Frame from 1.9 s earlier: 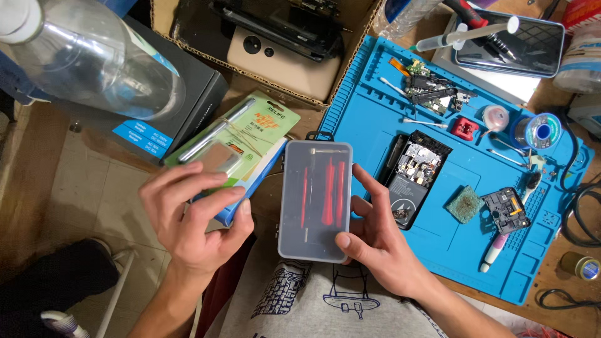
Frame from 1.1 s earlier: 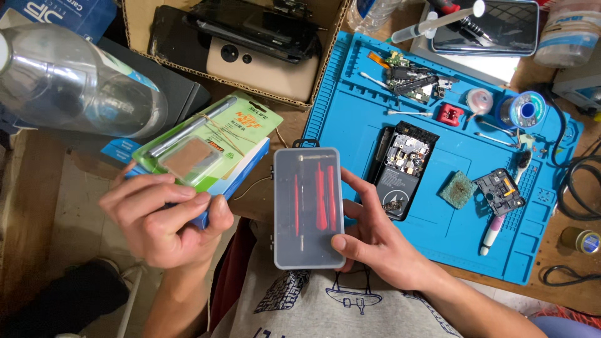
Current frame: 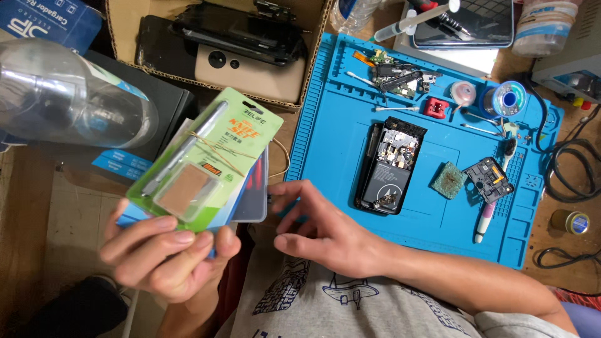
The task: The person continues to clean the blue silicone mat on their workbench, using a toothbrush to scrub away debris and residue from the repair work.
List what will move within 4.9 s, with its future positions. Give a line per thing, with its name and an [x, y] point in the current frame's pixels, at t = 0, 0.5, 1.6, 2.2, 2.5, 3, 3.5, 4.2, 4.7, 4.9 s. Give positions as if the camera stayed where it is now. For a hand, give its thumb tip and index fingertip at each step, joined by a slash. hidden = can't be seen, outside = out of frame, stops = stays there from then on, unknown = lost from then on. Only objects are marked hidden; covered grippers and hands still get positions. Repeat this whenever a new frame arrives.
green knife set pack banded to blue box: [205, 164] [220, 153] [224, 135] [224, 144] stops
opened Motorola phone body with battery: [391, 166] [391, 166] [391, 166] [391, 166] [391, 166] [387, 166] [379, 173] [374, 169] [357, 147] [342, 150]
phone screen assembly with white label: [367, 160] [367, 160] [367, 160] [367, 160] [376, 135] [376, 136] [380, 142] [374, 161] [370, 174] [370, 174]
green scouring sponge: [448, 180] [448, 180] [448, 180] [448, 180] [446, 186] [454, 199] [571, 211] [510, 202] [553, 227] [538, 224]
small narrow black phone part: [385, 200] [385, 200] [385, 200] [385, 200] [382, 200] [369, 196] [351, 191] [345, 187] [331, 177] [322, 173]
left hand: [224, 231]/[203, 242] [256, 213]/[230, 222] [252, 203]/[236, 192] [397, 228]/[412, 164] [387, 210]/[409, 168] [381, 204]/[397, 159] [356, 200]/[392, 159] [367, 196]/[369, 155] [355, 177]/[340, 134] [355, 181]/[325, 126]
right hand: [279, 241]/[268, 196] [274, 250]/[256, 184] [304, 258]/[277, 200] [467, 201]/[494, 178] [446, 198]/[473, 171] [460, 203]/[472, 195] [592, 220]/[591, 202] [484, 197]/[489, 200] [527, 213]/[524, 202] [504, 217]/[520, 191]

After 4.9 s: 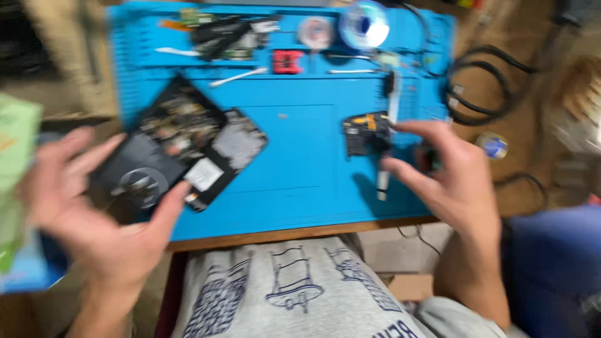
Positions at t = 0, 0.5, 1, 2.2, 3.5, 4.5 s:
opened Motorola phone body with battery: [158, 150] [159, 151] [200, 166] [207, 170] [176, 160] [267, 142]
phone screen assembly with white label: [222, 160] [222, 160] hidden hidden hidden [325, 107]
green scouring sponge: [427, 158] [423, 149] [418, 139] [336, 149] [303, 159] [354, 149]
black board cover with orange flex: [366, 134] [361, 138] [372, 128] [202, 157] [153, 149] [280, 124]
small narrow black phone part: [134, 188] [134, 197] [172, 201] [184, 205] [151, 204] [220, 174]
left hand: [186, 181]/[70, 141] [183, 188]/[83, 167] [218, 191]/[137, 164] [221, 191]/[143, 172] [200, 183]/[85, 192] [266, 175]/[187, 134]
right hand: [385, 163]/[396, 127] [366, 163]/[379, 112] [364, 167]/[408, 113] [299, 174]/[291, 125] [269, 179]/[253, 137] [343, 124]/[312, 130]

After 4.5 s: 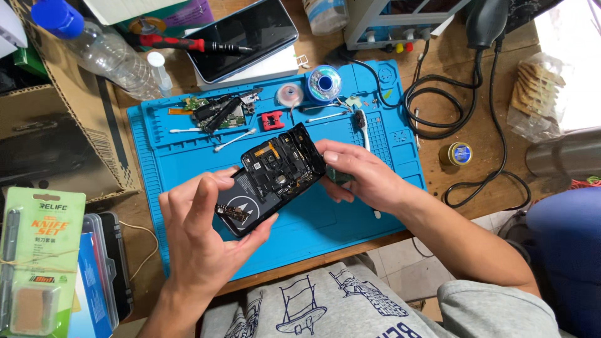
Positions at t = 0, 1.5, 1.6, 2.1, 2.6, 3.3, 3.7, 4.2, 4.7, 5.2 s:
opened Motorola phone body with battery: [268, 181] [257, 189] [257, 189] [258, 188] [248, 194] [249, 191] [252, 194] [256, 193] stops
phone screen assembly with white label: [310, 146] [298, 161] stops
green scouring sponge: [340, 175] [299, 79] [281, 67] [345, 112] [406, 155] [367, 165] [357, 156] [343, 143] [328, 129] [328, 145]
black board cover with orange flex: [274, 164] [262, 174] [261, 175] [260, 174] [246, 181] [245, 180] [246, 182] [252, 182] stops
small narrow black phone part: [233, 212] [214, 212] [213, 213] [212, 217] [201, 224] [201, 221] [201, 221] [207, 221] [201, 219] [208, 216]
red and black screwdriver: [193, 44] [193, 44] [193, 44] [203, 52] [326, 140] [289, 221] stops
light blue smartphone with dark screen: [241, 39] [241, 39] [241, 39] [241, 39] [241, 39] [241, 39] [229, 46] [228, 52] [202, 51] [202, 51]
flat white box: [254, 71] [254, 71] [254, 71] [254, 71] [254, 71] [254, 71] [227, 80] [220, 82] [246, 74] [246, 74]
left hand: [271, 209]/[206, 182] [263, 215]/[197, 151] [262, 217]/[194, 153] [261, 217]/[197, 157] [254, 219]/[182, 164] [253, 219]/[184, 157] [255, 217]/[189, 158] [258, 217]/[198, 159] [254, 219]/[187, 158] [260, 217]/[200, 151]
right hand: [326, 157]/[303, 166] [266, 86]/[268, 73] [250, 78]/[256, 52] [257, 59]/[264, 53] [375, 155]/[378, 158] [335, 172]/[335, 160] [251, 78]/[224, 12] [234, 78]/[218, 15] [299, 136]/[280, 138] [300, 151]/[309, 161]

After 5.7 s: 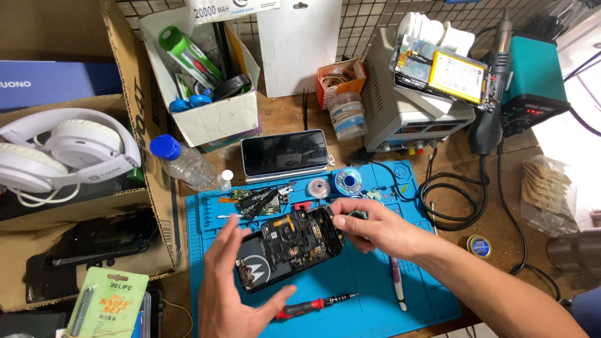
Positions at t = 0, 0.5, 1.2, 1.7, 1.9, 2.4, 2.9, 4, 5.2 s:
opened Motorola phone body with battery: [286, 250] [305, 157] [270, 165] [250, 193] [250, 193] [248, 195] [248, 194] [253, 201] [278, 261]
phone screen assembly with white label: [332, 230] [348, 156] [309, 146] [295, 151] stops
green scouring sponge: [357, 216] [378, 152] hidden hidden hidden [302, 199] hidden hidden hidden
black board cover with orange flex: [289, 237] [309, 150] [273, 156] [254, 234] [254, 234] [254, 234] [254, 234] [265, 233] [312, 295]
small narrow black phone part: [245, 274] [265, 168] hidden hidden hidden hidden hidden hidden hidden
left hand: [293, 290]/[239, 226] [276, 292]/[232, 245] [277, 293]/[250, 250] [282, 285]/[272, 248] [266, 277]/[254, 245] [265, 273]/[251, 236] [269, 276]/[256, 235] [279, 273]/[265, 227] [237, 290]/[272, 255]
right hand: [335, 219]/[339, 228] [355, 149]/[361, 165] [330, 138]/[334, 147] [327, 149]/[333, 127] [334, 153]/[341, 139] [275, 209]/[286, 202] [273, 205]/[291, 217] [276, 210]/[287, 218] [318, 268]/[316, 276]

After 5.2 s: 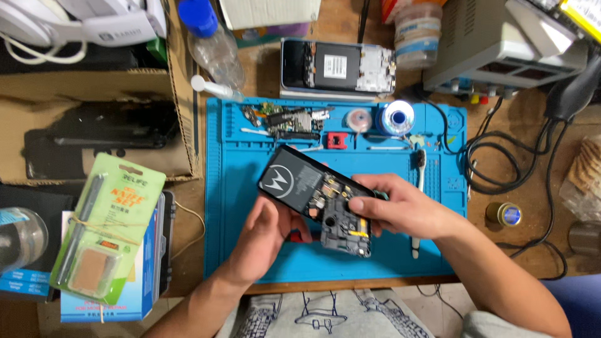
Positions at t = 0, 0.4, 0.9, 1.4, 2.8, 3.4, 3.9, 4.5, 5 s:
opened Motorola phone body with battery: [315, 188] [295, 198] [275, 220] [261, 232] [261, 234] [253, 219] [252, 220] [247, 221] [244, 217]
green scouring sponge: hidden hidden [387, 212] [349, 207] hidden [333, 201] hidden hidden [360, 169]
black board cover with orange flex: [347, 228] [327, 232] [344, 235] [292, 221] [292, 229] [272, 206] [276, 212] [279, 219] [274, 214]
small narrow black phone part: hidden [293, 174] [293, 174] [293, 174] [293, 174] [293, 174] [293, 174] [291, 177] [305, 172]
left hand: [269, 208]/[303, 181] [275, 196]/[288, 161] [263, 217]/[268, 184] [252, 232]/[259, 197] [253, 232]/[259, 202] [226, 224]/[241, 187] [227, 225]/[239, 187] [215, 227]/[233, 189] [214, 226]/[231, 186]
right hand: [352, 203]/[344, 210] [326, 205]/[330, 220] [359, 221]/[375, 236] [317, 219]/[336, 226] [254, 117]/[264, 120] [296, 211]/[302, 213] [296, 205]/[290, 186] [311, 175]/[308, 160] [328, 180]/[331, 167]

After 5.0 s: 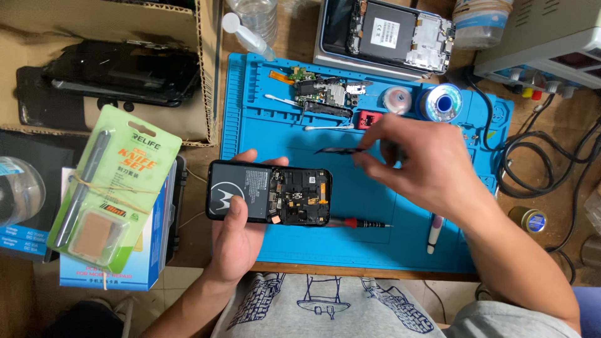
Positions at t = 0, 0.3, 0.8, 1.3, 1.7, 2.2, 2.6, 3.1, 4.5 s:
opened Motorola phone body with battery: [269, 193] [270, 193] [275, 196] [279, 197] [289, 201] [404, 103] [428, 39] [412, 33] [410, 25]
green scouring sponge: [399, 154] hidden hidden hidden hidden hidden hidden hidden [449, 196]
black board cover with orange flex: [306, 195] [306, 195] [311, 198] [315, 201] [327, 205] [443, 110] [459, 46] [445, 41] [445, 33]
small narrow black phone part: [338, 150] [308, 190] [291, 169] [298, 176] [307, 180] [429, 88] [442, 24] [428, 19] [432, 10]
left hand: [236, 200]/[254, 156] [235, 200]/[254, 155] [246, 206]/[256, 157] [245, 211]/[258, 157] [261, 213]/[265, 161] [292, 208]/[277, 136] [286, 198]/[268, 139] [288, 207]/[274, 145] [333, 224]/[332, 195]
right hand: [361, 161]/[365, 147] [327, 197]/[338, 180] [312, 246]/[314, 156] [306, 250]/[297, 162] [315, 229]/[316, 164] [417, 154]/[459, 59] [423, 93]/outside [416, 82]/outside [476, 208]/[404, 167]

